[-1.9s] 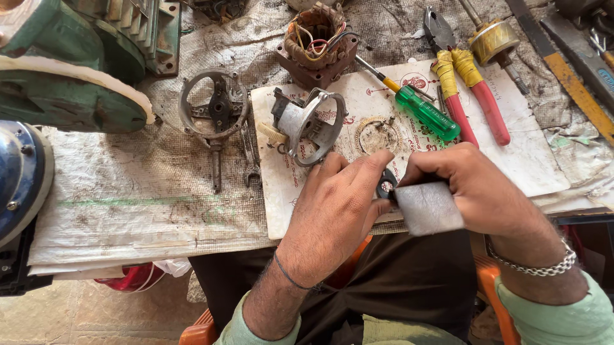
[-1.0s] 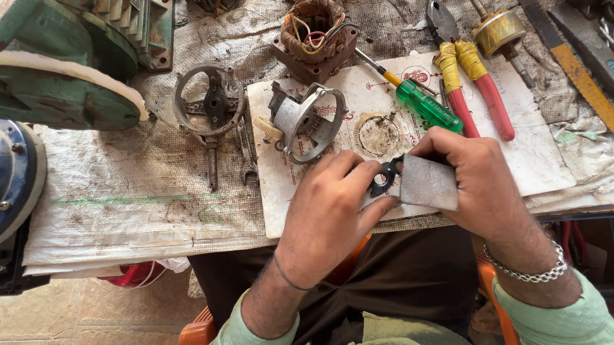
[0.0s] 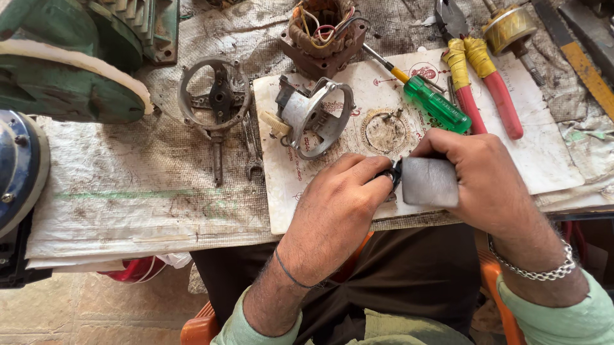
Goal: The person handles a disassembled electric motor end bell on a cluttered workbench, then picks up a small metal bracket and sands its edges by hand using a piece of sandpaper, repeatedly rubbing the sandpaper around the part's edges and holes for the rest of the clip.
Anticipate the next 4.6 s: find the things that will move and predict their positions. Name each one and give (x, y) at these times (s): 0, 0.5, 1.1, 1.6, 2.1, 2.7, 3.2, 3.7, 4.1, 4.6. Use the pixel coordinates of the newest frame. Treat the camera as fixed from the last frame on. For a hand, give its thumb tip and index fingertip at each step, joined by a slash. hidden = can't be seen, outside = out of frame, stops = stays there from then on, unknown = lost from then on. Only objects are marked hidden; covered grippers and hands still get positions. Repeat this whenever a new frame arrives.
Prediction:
right hand: (414, 183)/(419, 164) (410, 185)/(413, 166) (406, 180)/(409, 164) (406, 181)/(412, 159) (403, 177)/(411, 157) (405, 181)/(409, 162) (410, 173)/(416, 153) (405, 182)/(413, 158) (414, 173)/(419, 152) (411, 175)/(415, 153)

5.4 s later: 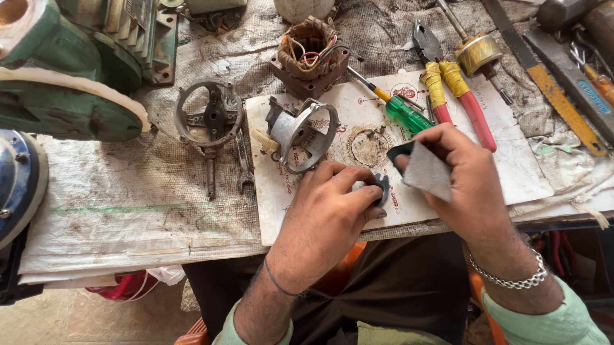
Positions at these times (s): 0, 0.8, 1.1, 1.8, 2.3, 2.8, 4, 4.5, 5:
grey folded sandpaper: (424, 170) (411, 189) (407, 190) stops
left hand: (379, 215)/(376, 198) (365, 213)/(373, 202) (364, 212)/(381, 195) (367, 218)/(369, 212) stops
right hand: (399, 166)/(414, 149) (394, 190)/(394, 170) (390, 186)/(392, 172) (392, 190)/(392, 174) stops

